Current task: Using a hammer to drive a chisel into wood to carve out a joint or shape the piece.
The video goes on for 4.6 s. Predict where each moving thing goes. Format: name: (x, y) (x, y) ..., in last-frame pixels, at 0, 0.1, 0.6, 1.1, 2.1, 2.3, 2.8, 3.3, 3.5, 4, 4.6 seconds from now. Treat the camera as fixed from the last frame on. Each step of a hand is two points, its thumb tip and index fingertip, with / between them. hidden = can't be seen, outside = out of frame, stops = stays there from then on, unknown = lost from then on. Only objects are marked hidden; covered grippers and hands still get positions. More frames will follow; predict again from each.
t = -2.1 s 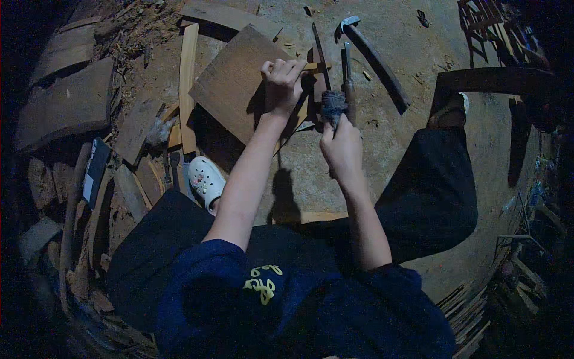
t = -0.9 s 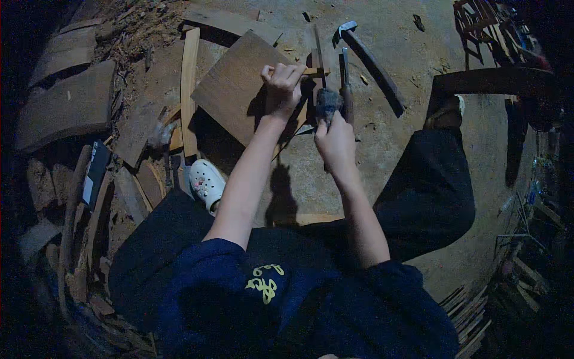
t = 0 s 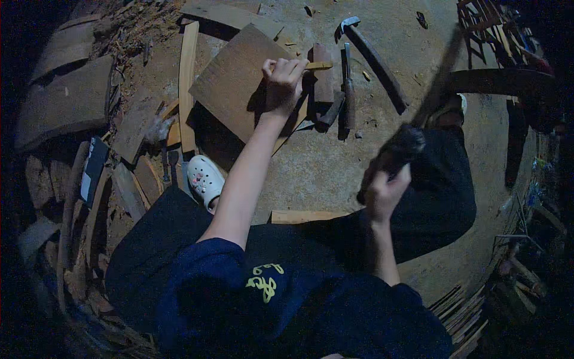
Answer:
hand saw with cloth-wrapped handle: (413, 133) (434, 125) (463, 167) (496, 189) (477, 176) (476, 176) (469, 169) (465, 159) (449, 149) (375, 78) (334, 102)
small yellow wood strip: (303, 66) (301, 65) (305, 73) (304, 73) (308, 75) (307, 78) (307, 78) (307, 78) (307, 78) (303, 72) (299, 74)
left hand: (302, 72)/(305, 62) (301, 72)/(302, 62) (309, 71)/(305, 67) (300, 64)/(299, 61) (302, 57)/(296, 48) (290, 64)/(290, 58) (388, 234)/(394, 211) (367, 124)/(372, 107) (335, 79)/(333, 58) (289, 57)/(281, 37) (290, 60)/(278, 40)
right hand: (379, 159)/(379, 152) (401, 145)/(399, 142) (463, 164)/(449, 159) (494, 187)/(477, 181) (477, 173)/(465, 170) (476, 174)/(464, 171) (470, 169)/(456, 164) (464, 158)/(449, 155) (450, 145)/(437, 142) (382, 77)/(370, 78) (334, 130)/(342, 118)

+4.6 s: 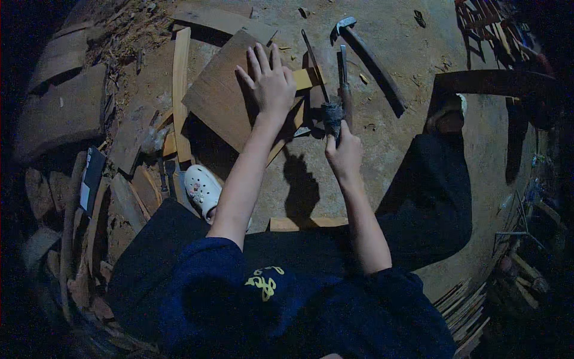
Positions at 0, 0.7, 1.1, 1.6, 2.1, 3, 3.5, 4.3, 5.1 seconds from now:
hand saw with cloth-wrapped handle: (331, 108) (330, 109) (330, 113) (332, 108) (330, 107) (332, 127) (329, 103) (328, 110) (325, 117)
left hand: (285, 66)/(273, 45) (289, 66)/(282, 54) stops
right hand: (331, 137)/(340, 124) (328, 138)/(337, 132) (327, 138)/(336, 135) (330, 138)/(340, 132) (328, 140)/(338, 134) (330, 152)/(339, 143) (325, 135)/(334, 127) (324, 140)/(333, 136) (321, 145)/(331, 134)

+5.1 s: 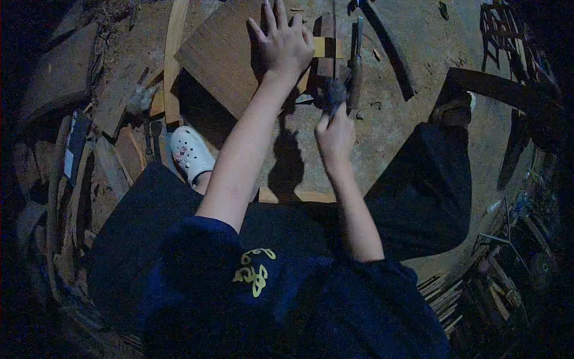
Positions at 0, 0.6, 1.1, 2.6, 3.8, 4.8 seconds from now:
hand saw with cloth-wrapped handle: (335, 87) (342, 73) (337, 89) (343, 83) (337, 91) (348, 84)
small yellow wood strip: (309, 47) (309, 47) (309, 47) (309, 47) (311, 39) (319, 33)
right hand: (326, 116)/(338, 106) (331, 107)/(342, 91) (327, 114)/(336, 101) (334, 109)/(345, 109) (332, 119)/(347, 112) (342, 113)/(353, 112)

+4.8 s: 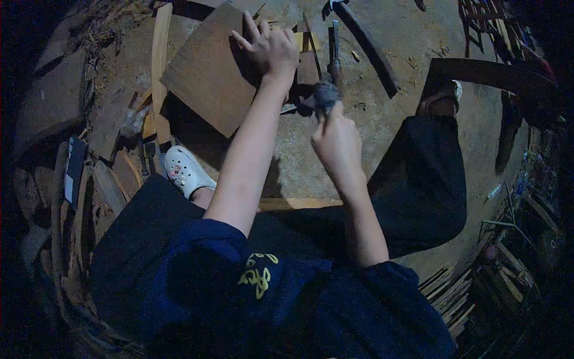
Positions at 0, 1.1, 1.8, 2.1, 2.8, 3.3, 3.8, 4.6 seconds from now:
hand saw with cloth-wrapped handle: (325, 90) (303, 91) (297, 81) (297, 83) (294, 71) (294, 77) (296, 81) (295, 59)
small yellow wood strip: (292, 42) (267, 44) stops
left hand: (286, 29)/(274, 28) (261, 36)/(252, 20) (258, 36)/(243, 13) (256, 36)/(241, 15) (256, 34)/(240, 13) (255, 35)/(238, 15) (250, 27)/(231, 12) (254, 31)/(241, 7)
right hand: (322, 118)/(333, 116) (299, 113)/(311, 107) (294, 113)/(308, 101) (291, 115)/(304, 103) (290, 104)/(302, 99) (288, 104)/(300, 100) (297, 107)/(309, 96) (291, 94)/(304, 84)

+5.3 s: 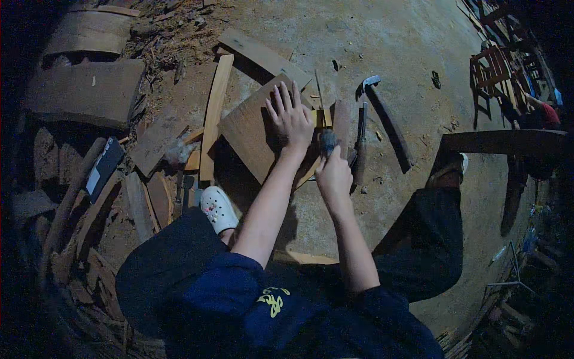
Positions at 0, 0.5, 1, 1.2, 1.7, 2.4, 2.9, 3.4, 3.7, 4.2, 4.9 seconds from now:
hand saw with cloth-wrapped handle: (326, 136) (326, 140) (321, 166) (329, 139) (327, 159) (386, 150) (370, 153) (351, 153) (351, 154) (345, 154) (345, 155)
right hand: (320, 163)/(332, 157) (319, 167)/(329, 162) (315, 184)/(326, 175) (321, 165)/(332, 160) (324, 179)/(334, 174) (364, 165)/(364, 160) (359, 165)/(353, 164) (341, 168)/(341, 163) (340, 168)/(342, 163) (337, 168)/(337, 164) (336, 167)/(336, 165)

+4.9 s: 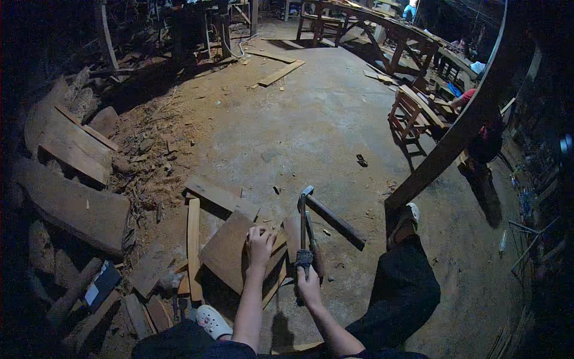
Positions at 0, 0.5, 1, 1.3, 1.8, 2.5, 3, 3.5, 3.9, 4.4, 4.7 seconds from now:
hand saw with cloth-wrapped handle: (304, 256) (300, 254) (300, 264) (299, 265) (302, 260) (304, 272) (325, 257) (310, 264) stops
claw hammer: (334, 220) (334, 220) (334, 220) (334, 220) (334, 220) (334, 220) (334, 220) (334, 220) (330, 217) (335, 214) (312, 252)
left hand: (274, 236)/(270, 236) (269, 230)/(262, 219) (265, 235)/(255, 219) (267, 232)/(258, 218) (267, 232)/(263, 220) (268, 231)/(261, 221) (268, 230)/(258, 217) (265, 230)/(255, 217) (264, 233)/(254, 219) (252, 237)/(243, 218) (251, 235)/(240, 219)
right hand: (299, 267)/(301, 266) (300, 269)/(304, 264) (304, 280)/(308, 274) (304, 282)/(309, 275) (308, 278)/(313, 269) (311, 286)/(316, 276) (321, 273)/(324, 267) (341, 236)/(346, 222) (344, 227)/(348, 222) (337, 234)/(343, 241) (328, 274)/(333, 271)

